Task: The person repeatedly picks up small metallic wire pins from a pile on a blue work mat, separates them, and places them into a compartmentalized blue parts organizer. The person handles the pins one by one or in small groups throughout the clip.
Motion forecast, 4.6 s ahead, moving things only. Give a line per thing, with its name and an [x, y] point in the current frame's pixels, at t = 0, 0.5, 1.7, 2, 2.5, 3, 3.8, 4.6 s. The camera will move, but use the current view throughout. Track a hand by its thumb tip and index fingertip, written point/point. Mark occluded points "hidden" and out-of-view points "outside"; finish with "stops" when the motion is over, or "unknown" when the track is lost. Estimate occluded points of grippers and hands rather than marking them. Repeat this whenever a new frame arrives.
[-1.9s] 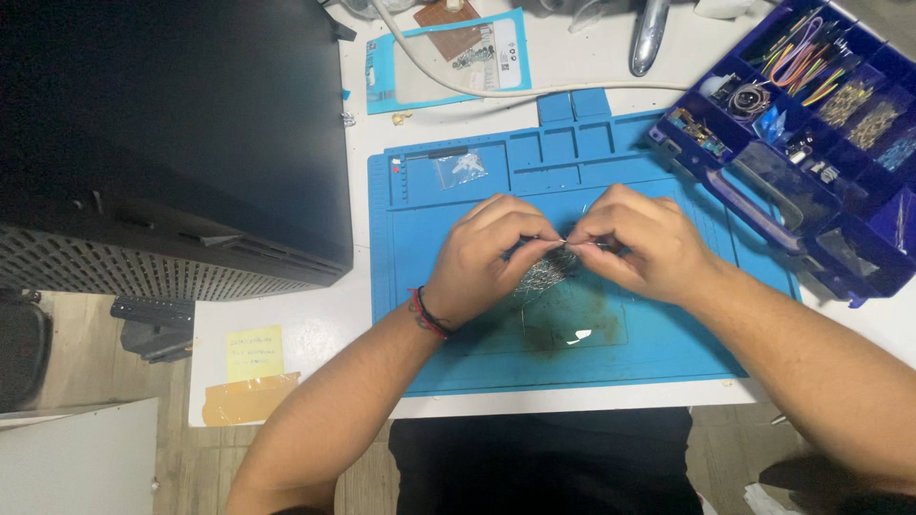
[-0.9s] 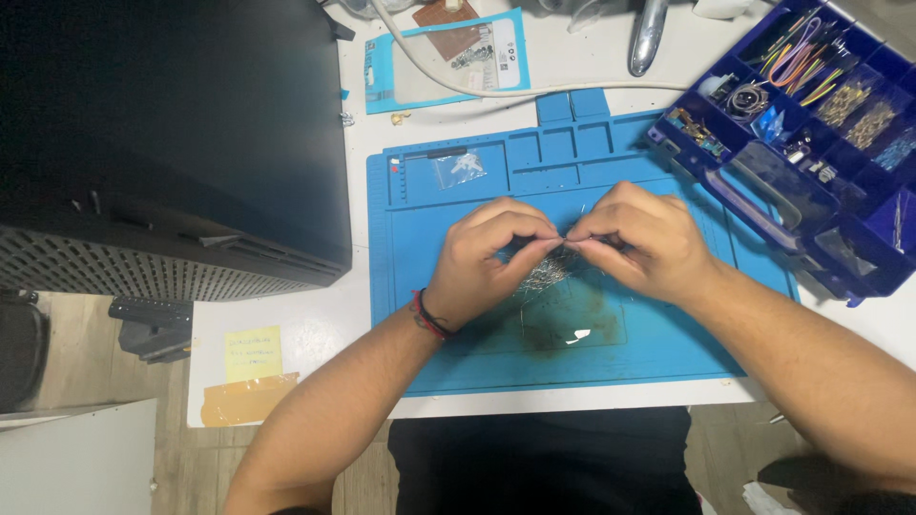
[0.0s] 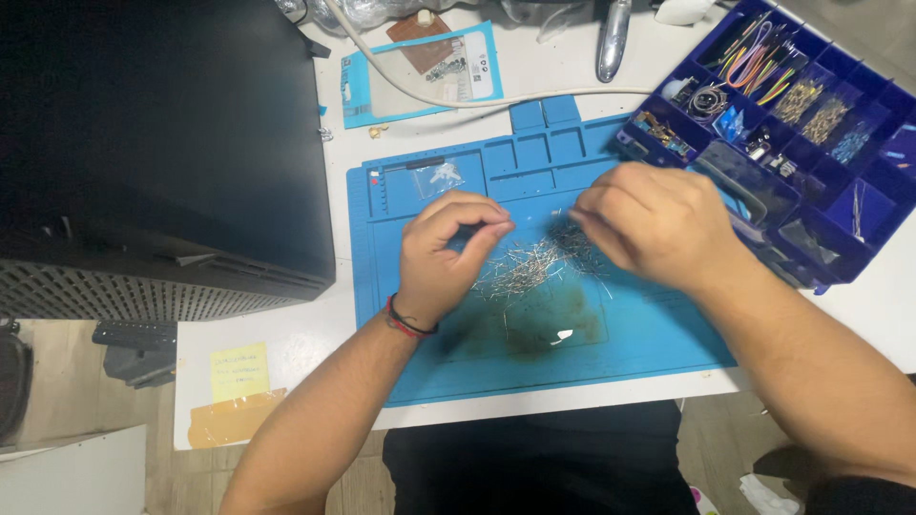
left hand: [512, 221]/[507, 221] [518, 225]/[513, 229] [428, 259]/[433, 248] [418, 280]/[428, 255] [410, 271]/[421, 287] [416, 272]/[429, 291] [462, 266]/[462, 266] [522, 242]/[522, 238]
right hand: [575, 205]/[583, 205] [874, 113]/[909, 103] [555, 276]/[550, 241] [552, 263]/[570, 249] [555, 259]/[564, 245] [554, 257]/[561, 247] [548, 267]/[539, 238] [546, 235]/[552, 236]

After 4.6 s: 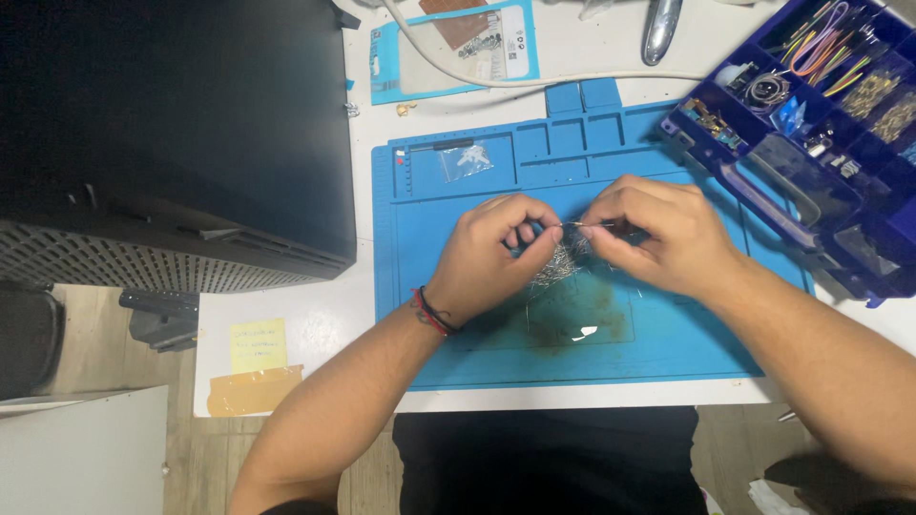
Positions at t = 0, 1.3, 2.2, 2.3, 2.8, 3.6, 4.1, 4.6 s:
thin metal wire pin: [577, 223] [575, 224] [575, 232] [576, 233] [573, 229] [570, 225] [547, 206] [523, 173]
left hand: [554, 230]/[555, 226] [566, 229]/[569, 223] [565, 231]/[569, 226] [565, 232]/[569, 228] [560, 229]/[566, 224] [557, 227]/[563, 223] [542, 211]/[543, 205] [516, 182]/[523, 169]
right hand: [581, 225]/[587, 226] [577, 220]/[582, 222] [578, 229]/[582, 230] [579, 226]/[583, 230] [572, 220]/[576, 230] [574, 224]/[575, 230] [589, 207]/[582, 189] [547, 221]/[559, 219]

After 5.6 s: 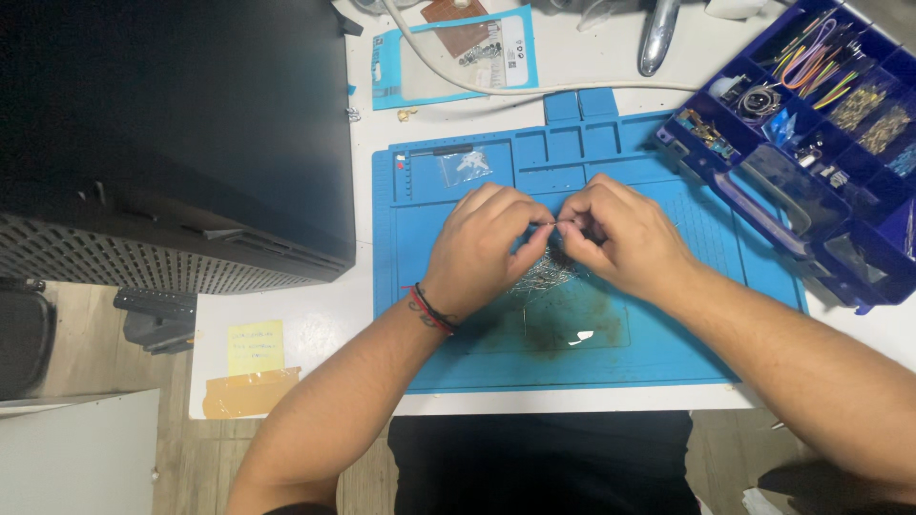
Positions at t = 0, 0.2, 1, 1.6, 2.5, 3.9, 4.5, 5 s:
left hand: [548, 224]/[546, 221] [550, 225]/[546, 224] [545, 221]/[547, 216] [540, 218]/[542, 212] [548, 229]/[557, 220] [538, 222]/[538, 207] [465, 248]/[471, 233] [479, 245]/[470, 242]
right hand: [561, 224]/[568, 219] [561, 221]/[570, 219] [563, 219]/[569, 215] [566, 209]/[573, 211] [564, 222]/[564, 220] [889, 62]/[890, 50] [539, 317]/[521, 239] [537, 275]/[527, 263]

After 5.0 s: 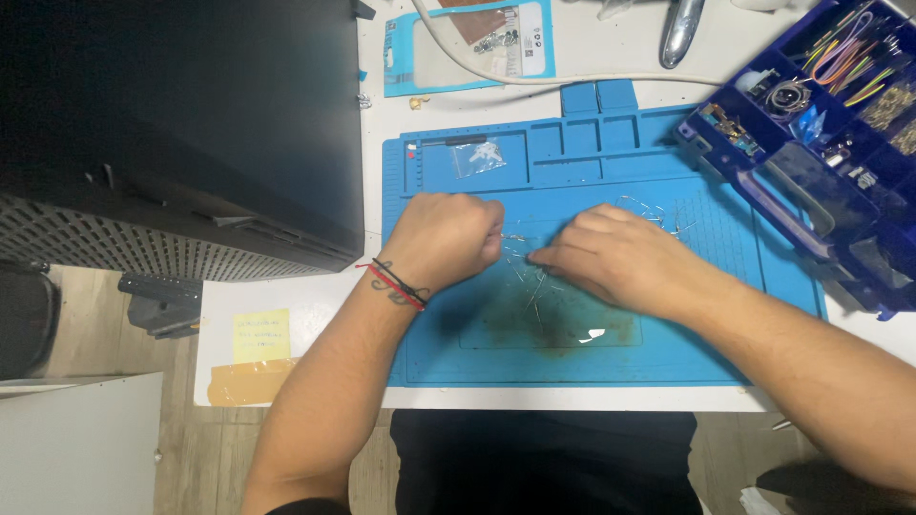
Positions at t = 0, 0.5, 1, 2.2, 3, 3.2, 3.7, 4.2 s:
thin metal wire pin: hidden hidden hidden [568, 214] [578, 222] [579, 220] [587, 228] [585, 239]
pile of silver wire pins: [551, 257] [571, 254] stops
left hand: [491, 239]/[482, 236] [522, 247]/[521, 224] [538, 257]/[540, 247] [548, 218]/[550, 213] [568, 236]/[574, 215] [567, 229]/[574, 219] [574, 233]/[584, 227] [576, 241]/[583, 236]
right hand: [550, 271]/[540, 259] [574, 222]/[552, 206] [584, 242]/[589, 226] [583, 226]/[585, 222] [580, 219]/[584, 217] [582, 219]/[589, 219] [590, 227]/[593, 226] [587, 232]/[588, 234]

